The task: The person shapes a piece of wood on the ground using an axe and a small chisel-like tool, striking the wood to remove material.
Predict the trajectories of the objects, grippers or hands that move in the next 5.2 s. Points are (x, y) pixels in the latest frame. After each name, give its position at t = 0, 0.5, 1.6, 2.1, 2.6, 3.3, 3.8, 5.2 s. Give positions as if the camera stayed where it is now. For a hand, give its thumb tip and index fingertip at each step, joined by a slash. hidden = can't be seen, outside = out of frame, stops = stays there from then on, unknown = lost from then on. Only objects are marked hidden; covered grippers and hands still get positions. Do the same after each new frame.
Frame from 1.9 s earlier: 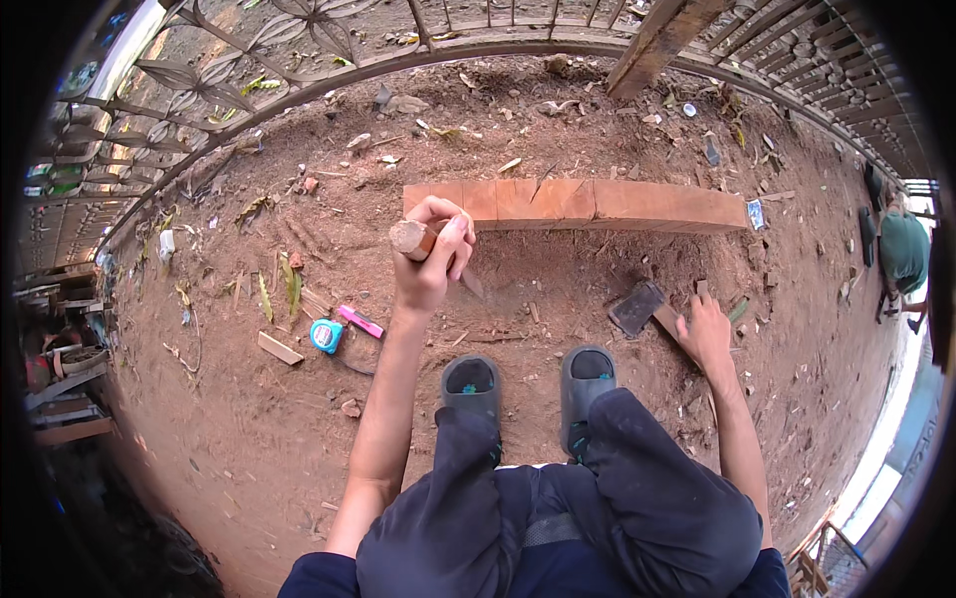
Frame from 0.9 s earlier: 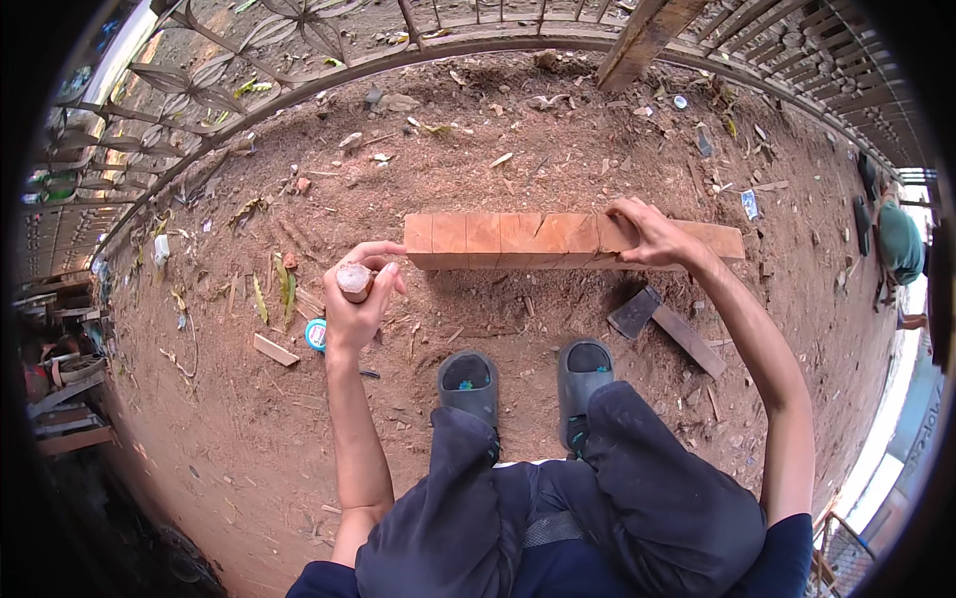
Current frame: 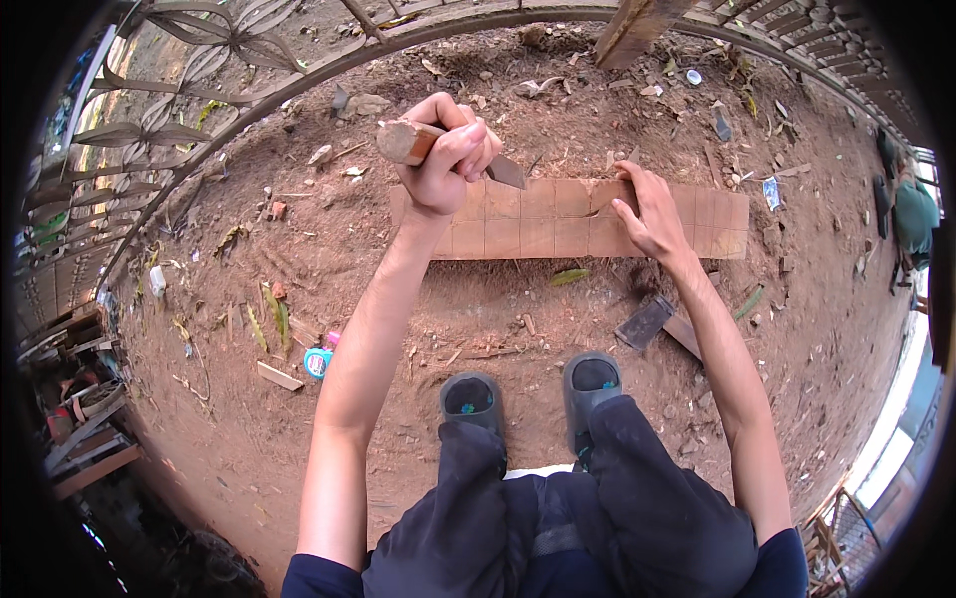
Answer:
wood-handled chisel: (442, 152) (438, 186) (490, 202) (531, 157) (542, 143) (546, 140) (530, 127) (536, 136)
wood-handled axe: (674, 327) (674, 327) (674, 327) (679, 332) (674, 332) (831, 574) hidden hidden
left hand: (472, 124)/(454, 148) (481, 173)/(460, 188) (545, 192)/(520, 193) (580, 164)/(554, 166) (585, 151)/(557, 154) (585, 151)/(570, 153) (567, 133)/(556, 141) (577, 141)/(565, 145)
right hand: (618, 204)/(623, 163) (615, 202)/(619, 163) (662, 235)/(667, 199) (684, 344)/(695, 316) (675, 338)/(690, 327) (739, 339)/(730, 315) (901, 445)/(899, 386) (715, 363)/(724, 327)

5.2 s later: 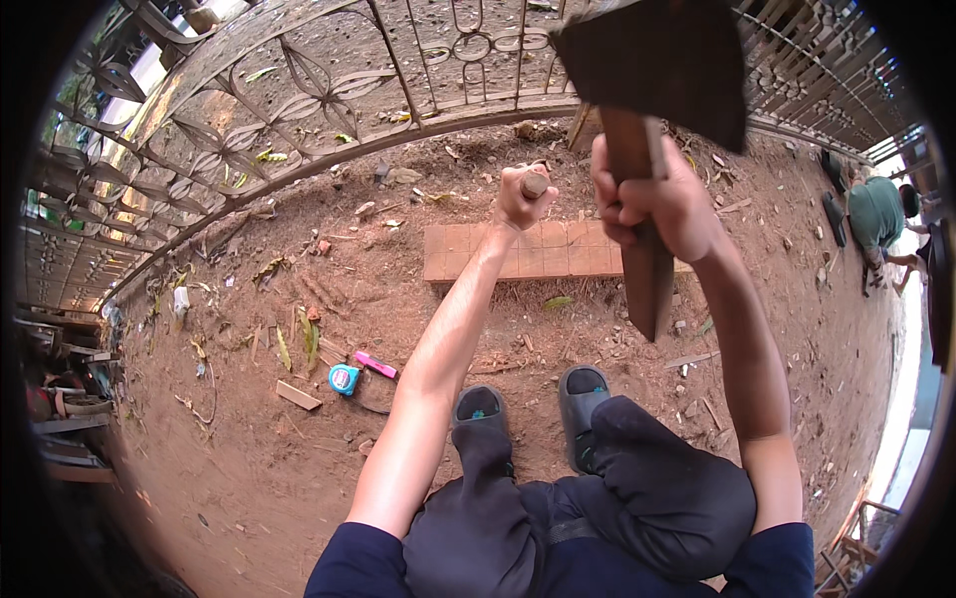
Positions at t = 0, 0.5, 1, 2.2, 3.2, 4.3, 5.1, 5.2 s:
wood-handled chisel: (532, 187) (484, 175) (405, 260) (494, 358) (509, 337) (501, 315) (495, 319) (500, 323)
reddish wooden beam: (565, 250) (565, 250) (565, 250) (566, 272) (569, 278) hidden (571, 276) (572, 277)
wood-handled axe: (633, 149) (639, 340) (648, 349) (658, 346) stops
left hand: (558, 188)/(550, 192) (498, 157)/(491, 167) (414, 236)/(404, 248) (522, 378)/(509, 386) (536, 347)/(522, 352) (524, 333)/(505, 334) (515, 339)/(496, 339) (521, 343)/(504, 344)
right hand: (619, 209)/(620, 199) (641, 352)/(642, 343) (647, 330)/(658, 325) (568, 300)/(561, 275) (571, 312)/(562, 292) unknown

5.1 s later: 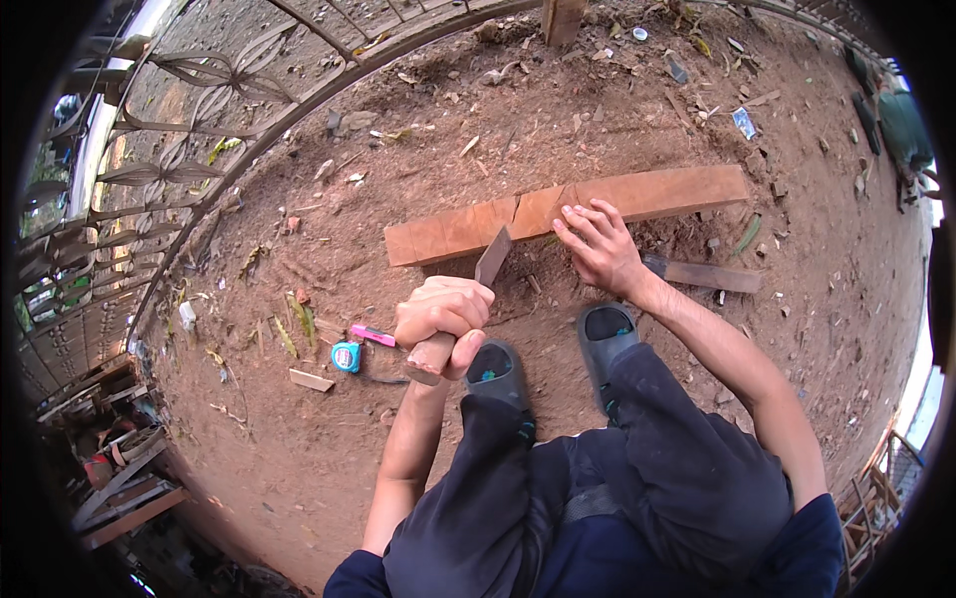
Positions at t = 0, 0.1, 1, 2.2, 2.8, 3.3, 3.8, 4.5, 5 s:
wood-handled chisel: (460, 305) (468, 309) (490, 319) (527, 212) (507, 210) (519, 190) (505, 187) (513, 183) (523, 193)
wood-handled axe: (687, 274) (687, 274) (687, 274) (687, 274) (688, 275) (716, 304) hidden hidden (728, 311)
left hand: (488, 329)/(466, 330) (498, 333)/(477, 335) (530, 338)/(508, 343) (569, 210)/(544, 220) (545, 203)/(528, 215) (549, 190)/(536, 206) (539, 185)/(530, 200) (548, 184)/(535, 197) (561, 177)/(544, 205)

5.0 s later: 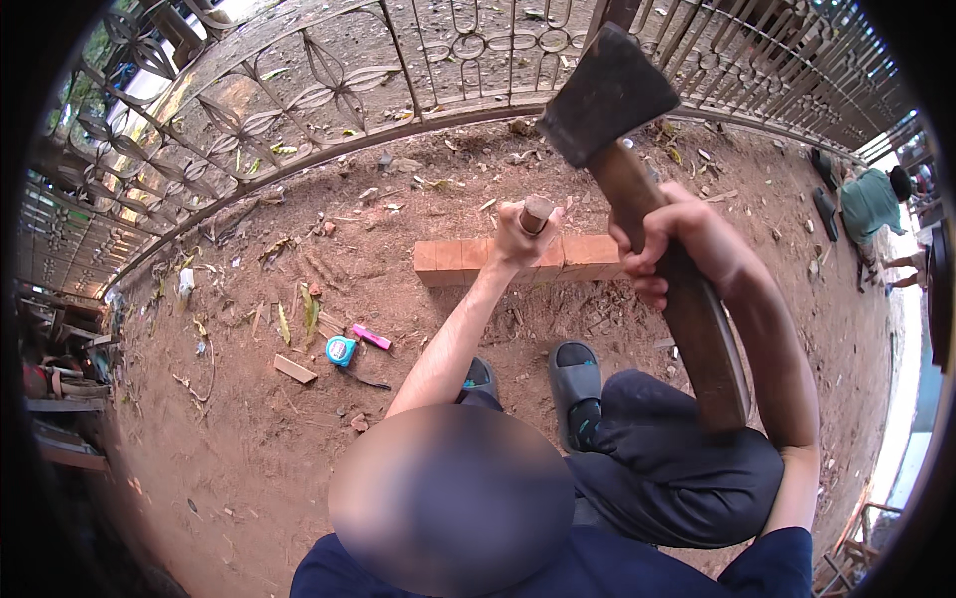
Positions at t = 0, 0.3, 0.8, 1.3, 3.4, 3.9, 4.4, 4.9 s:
wood-handled chisel: (533, 217) (534, 217) (528, 217) (537, 217) (535, 222) (536, 223) (529, 225) (495, 225)
wood-handled axe: (639, 202) (794, 111) (710, 95) (614, 228) (635, 263) (635, 263) (635, 263) (643, 262)
left hand: (559, 209)/(545, 227) (559, 212)/(543, 233) (556, 211)/(543, 231) (560, 214)/(549, 227) (560, 217)/(543, 235) (560, 216)/(544, 237) (555, 217)/(538, 236) (525, 220)/(513, 236)
right hand: (646, 247)/(638, 238) (745, 81)/(731, 103) (685, 132)/(683, 138) (620, 258)/(628, 259) unknown

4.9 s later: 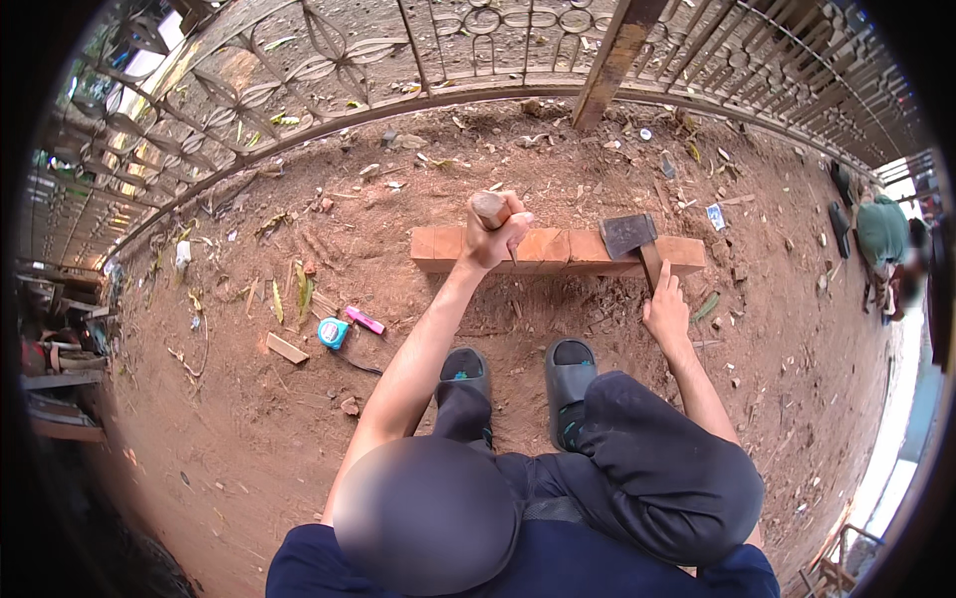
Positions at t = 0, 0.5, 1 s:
wood-handled chisel: (494, 217) (476, 186) (472, 217)
left hand: (527, 214)/(513, 230) (482, 151)/(470, 166) (483, 201)/(473, 213)

